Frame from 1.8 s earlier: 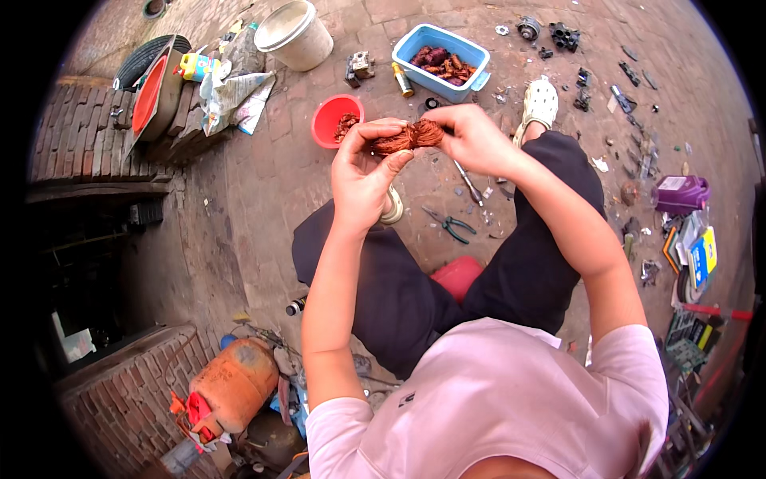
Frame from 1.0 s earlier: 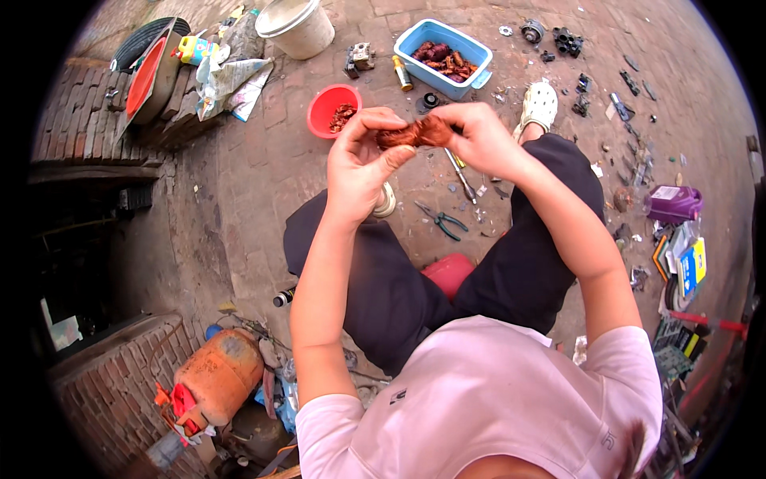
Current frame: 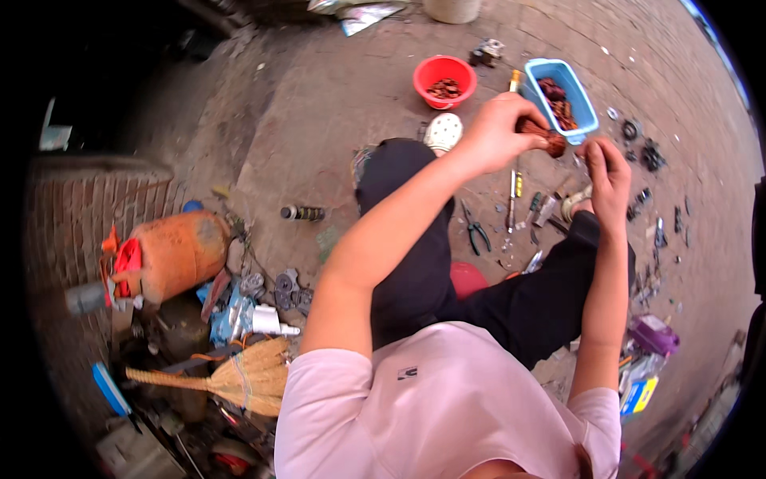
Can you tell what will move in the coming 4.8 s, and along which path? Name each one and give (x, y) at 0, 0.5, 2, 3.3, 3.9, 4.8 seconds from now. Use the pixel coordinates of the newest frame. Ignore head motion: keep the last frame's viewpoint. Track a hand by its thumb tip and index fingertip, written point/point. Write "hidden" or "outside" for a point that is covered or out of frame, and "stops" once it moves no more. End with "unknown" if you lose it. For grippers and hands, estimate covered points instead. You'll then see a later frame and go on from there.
copper wire bundle: (542, 137) (535, 128) (543, 172) (562, 179) (561, 166) (535, 136)
left hand: (541, 145)/(541, 126) (522, 101)/(533, 118) (527, 180)/(534, 159) (553, 187)/(558, 155) (551, 175)/(558, 144) (526, 147)/(536, 125)
right hand: (586, 145)/(576, 149) (539, 158)/(537, 160) (567, 169)/(569, 169) (587, 122)/(586, 127) (579, 138)/(575, 138) (558, 154)/(553, 156)

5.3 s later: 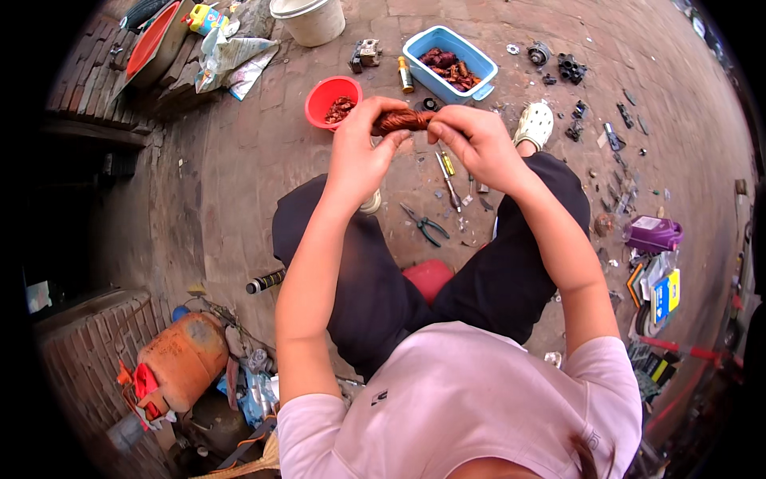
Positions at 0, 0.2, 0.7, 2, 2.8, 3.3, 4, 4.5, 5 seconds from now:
copper wire bundle: (408, 121) (424, 149) (420, 107) (430, 109) (429, 105) (431, 107) (437, 131) (462, 136) (478, 98)
left hand: (406, 136)/(404, 109) (418, 161)/(423, 132) (411, 118)/(406, 98) (415, 121)/(419, 107) (397, 99)/(431, 122) (403, 100)/(431, 129) (420, 167)/(409, 128) (464, 274)/(470, 249) (555, 379)/(559, 362)
right hand: (432, 129)/(432, 130) (438, 129)/(441, 136) (426, 116)/(414, 118) (431, 127)/(422, 93) (419, 118)/(431, 93) (436, 98)/(430, 96) (438, 116)/(425, 122) (453, 114)/(449, 125) (506, 77)/(471, 84)

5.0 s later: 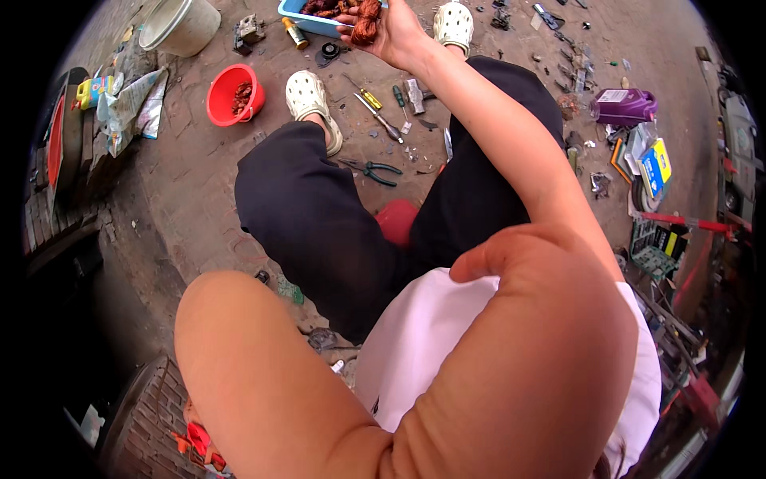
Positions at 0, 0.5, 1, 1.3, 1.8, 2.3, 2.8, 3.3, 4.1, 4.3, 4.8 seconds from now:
copper wire bundle: (366, 22) (346, 4) hidden hidden hidden hidden hidden hidden hidden hidden hidden
small flat metal scraps: (427, 123) (427, 123) (427, 123) (427, 123) (427, 123) (427, 123) (426, 123) (419, 123) (415, 133) (412, 132) (404, 130)
left hand: (538, 341)/(540, 315) (404, 160)/(406, 134) (372, 160)/(365, 143) (301, 119)/(295, 101) (300, 121)/(296, 104) (313, 118)/(305, 99) (388, 159)/(372, 142) (392, 155)/(383, 149) (440, 84)/(432, 74) (473, 109)/(467, 97) (502, 160)/(501, 144)
right hand: outside/(352, 12) outside (389, 76)/(379, 84) (385, 172)/(383, 182) (393, 149)/(404, 146) (385, 160)/(397, 161) (420, 142)/(428, 140) (416, 141)/(425, 139) (402, 148)/(410, 143) (401, 147)/(408, 145) (392, 136)/(402, 136)

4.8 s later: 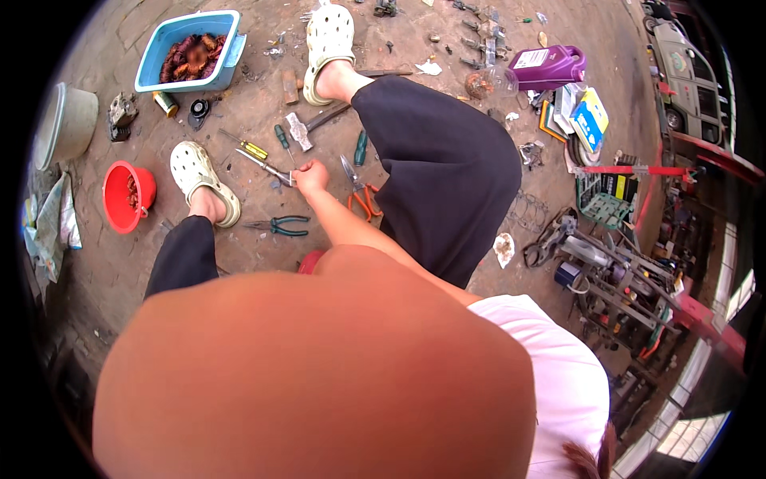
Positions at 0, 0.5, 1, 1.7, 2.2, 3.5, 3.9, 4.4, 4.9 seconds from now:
small flat metal scraps: (297, 174) (285, 123) (351, 11) hidden hidden hidden hidden hidden hidden
left hand: (347, 351)/(342, 329) (358, 384)/(363, 357) (200, 284)/(192, 247) (179, 225)/(170, 193) (195, 174)/(183, 147) (175, 233)/(169, 194) (181, 234)/(172, 199) (184, 236)/(176, 195) (193, 237)/(185, 196)
right hand: (291, 174)/(301, 171) (284, 118)/(286, 117) (343, 6)/(345, 9) (434, 15)/(436, 20) (553, 3)/outside (376, 164)/(389, 144) (378, 164)/(387, 157) (386, 149)/(382, 152) (380, 147)/(378, 150)

